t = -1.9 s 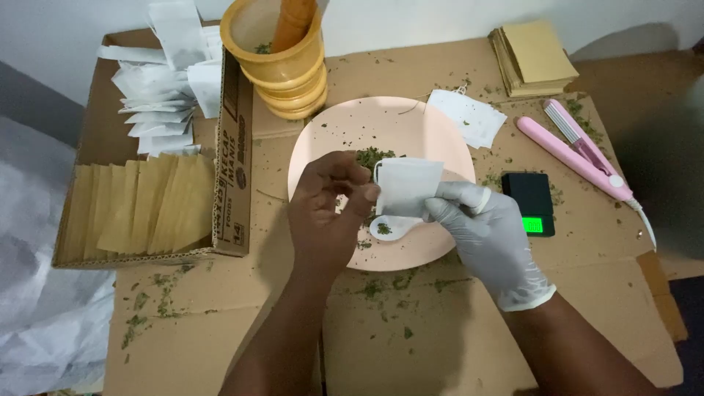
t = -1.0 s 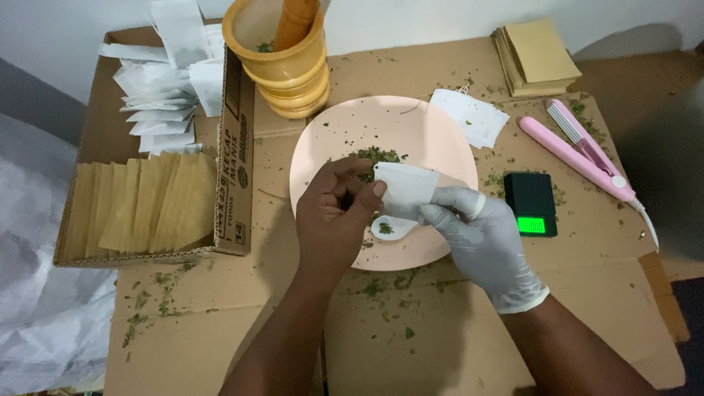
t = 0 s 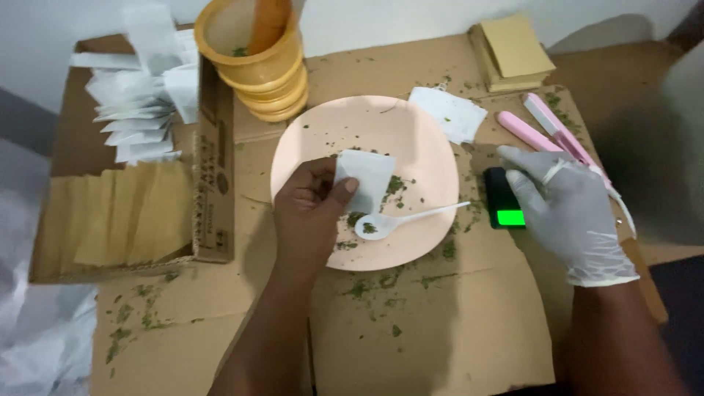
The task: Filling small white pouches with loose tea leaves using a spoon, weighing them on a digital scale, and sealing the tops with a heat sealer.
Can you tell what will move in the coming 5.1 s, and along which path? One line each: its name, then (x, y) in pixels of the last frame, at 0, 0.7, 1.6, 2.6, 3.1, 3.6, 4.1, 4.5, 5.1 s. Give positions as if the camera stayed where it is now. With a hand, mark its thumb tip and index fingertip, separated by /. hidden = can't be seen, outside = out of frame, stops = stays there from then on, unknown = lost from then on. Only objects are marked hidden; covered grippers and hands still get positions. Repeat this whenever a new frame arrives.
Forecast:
white filled tea pouch: (363, 180) (363, 185) (363, 184) (362, 186) (360, 186) (391, 207) (411, 209) (488, 185) (519, 178)
left hand: (352, 183)/(341, 166) (359, 186)/(350, 168) (358, 185)/(353, 169) (359, 188)/(351, 172) (359, 187)/(350, 172) (384, 204)/(375, 189) (410, 218)/(398, 193) (386, 204)/(384, 179) (387, 205)/(386, 180)
right hand: (515, 172)/(506, 149) (522, 187)/(508, 168) (526, 193)/(507, 175) (540, 213)/(535, 169) (537, 208)/(535, 170) (438, 232)/(442, 198) (433, 222)/(431, 203) (501, 199)/(499, 174) (536, 184)/(537, 162)

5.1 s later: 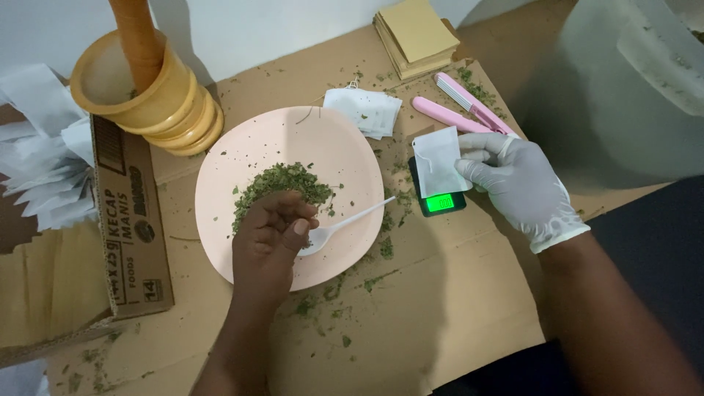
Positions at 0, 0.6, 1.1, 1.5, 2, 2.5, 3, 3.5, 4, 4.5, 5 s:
white filled tea pouch: (440, 162) (436, 163) (436, 163) (436, 163) (436, 163) (436, 163) (436, 163) (436, 163) (437, 163) (430, 157) (348, 219)
left hand: (300, 222)/(297, 196) (298, 220)/(297, 195) (299, 220)/(296, 195) (300, 220)/(299, 197) (301, 222)/(298, 197) (300, 222)/(300, 197) (300, 222)/(300, 199) (300, 222)/(300, 197) (302, 223)/(300, 197) (309, 222)/(304, 202) (335, 244)/(343, 207)
right hand: (453, 166)/(450, 143) (473, 151)/(468, 134) (471, 148)/(470, 137) (475, 150)/(470, 138) (474, 152)/(471, 139) (472, 152)/(471, 138) (472, 151)/(472, 139) (463, 153)/(467, 134) (455, 159)/(458, 136) (449, 160)/(447, 147) (365, 223)/(365, 209)

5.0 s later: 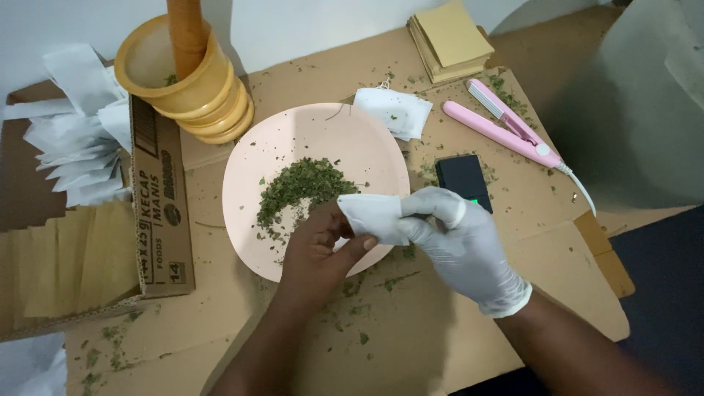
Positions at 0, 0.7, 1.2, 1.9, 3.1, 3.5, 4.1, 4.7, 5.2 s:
white filled tea pouch: (375, 218) (321, 188) (323, 190) (324, 190) (328, 194) (328, 193) (350, 202) (373, 204) (469, 154)
left hand: (363, 241)/(371, 206) (333, 213)/(318, 191) (330, 215)/(318, 192) (335, 214)/(318, 189) (338, 220)/(323, 190) (336, 220)/(323, 190) (350, 221)/(341, 197) (362, 235)/(359, 205) (345, 225)/(342, 198)
right hand: (394, 223)/(395, 209) (481, 180)/(465, 157) (479, 186)/(462, 164) (480, 186)/(463, 165) (487, 200)/(481, 154) (485, 203)/(477, 156) (443, 194)/(440, 162) (394, 214)/(389, 196) (489, 164)/(481, 141)

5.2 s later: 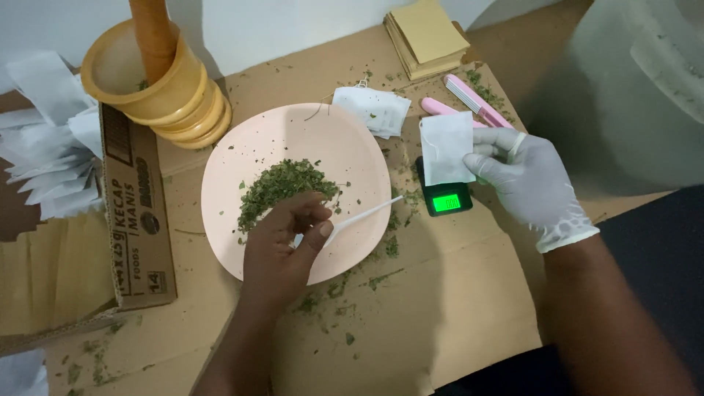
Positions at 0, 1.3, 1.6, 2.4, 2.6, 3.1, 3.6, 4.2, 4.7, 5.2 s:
white filled tea pouch: (448, 148) (444, 163) (444, 163) (444, 163) (444, 163) (444, 163) (444, 163) (444, 163) (444, 164) (420, 161)
right hand: (467, 158)/(459, 135) (483, 148)/(477, 134) (483, 150)/(478, 135) (483, 151)/(479, 139) (484, 150)/(481, 138) (484, 151)/(481, 137) (483, 149)/(482, 135) (480, 150)/(479, 131) (463, 157)/(464, 129) (445, 159)/(440, 141)

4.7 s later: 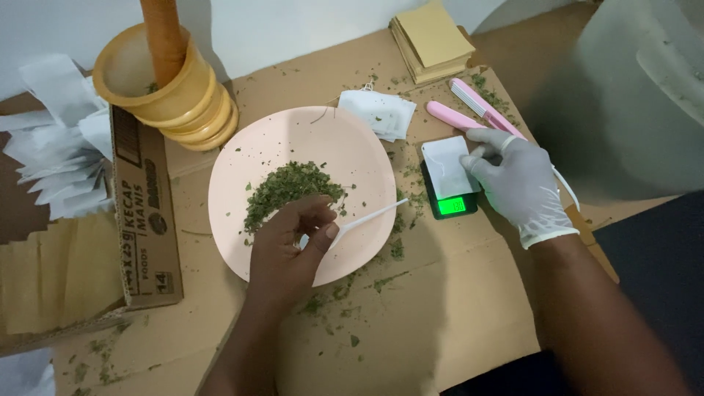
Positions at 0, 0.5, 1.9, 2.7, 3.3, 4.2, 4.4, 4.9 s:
white filled tea pouch: (449, 167) (426, 164) (330, 181) (320, 205) (323, 200) (340, 216) stops
pink heat sealer: (475, 113) (475, 113) (475, 113) (475, 113) (472, 113) (385, 200) (379, 202) (376, 199)
left hand: (331, 225)/(327, 200) (327, 223)/(325, 199) (316, 232)/(322, 200) (306, 213)/(305, 194) (304, 212)/(306, 201) (325, 222)/(332, 210) (328, 222)/(333, 206) (329, 223)/(335, 214)
right hand: (468, 161)/(469, 133) (451, 163)/(445, 144) (339, 227)/(330, 196) (346, 215)/(342, 189) (485, 133)/(489, 104) (400, 226)/(394, 174) (393, 227)/(390, 178) (392, 224)/(389, 176)

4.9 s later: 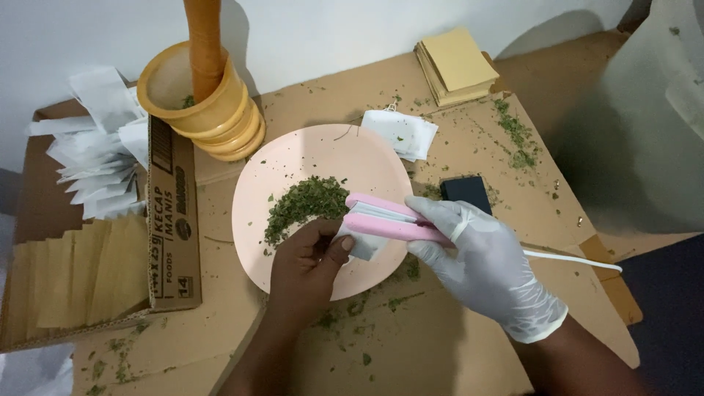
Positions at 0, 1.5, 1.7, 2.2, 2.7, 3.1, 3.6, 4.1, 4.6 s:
white filled tea pouch: (362, 235) (362, 233) (361, 219) (375, 215) (371, 212) stops
pink heat sealer: (398, 220) (391, 221) (397, 214) (403, 207) (397, 206) stops
left hand: (348, 240)/(354, 231) (345, 236)/(349, 228) (314, 222)/(316, 210) (275, 209)/(277, 201) (272, 208)/(278, 200) (274, 206)/(280, 198) (276, 207)/(281, 201) (281, 208)/(286, 201) (282, 208)/(286, 203)
right hand: (411, 244)/(411, 197) (410, 235)/(408, 203) (418, 229)/(417, 197) (427, 221)/(428, 187) (420, 220)/(421, 192) stops

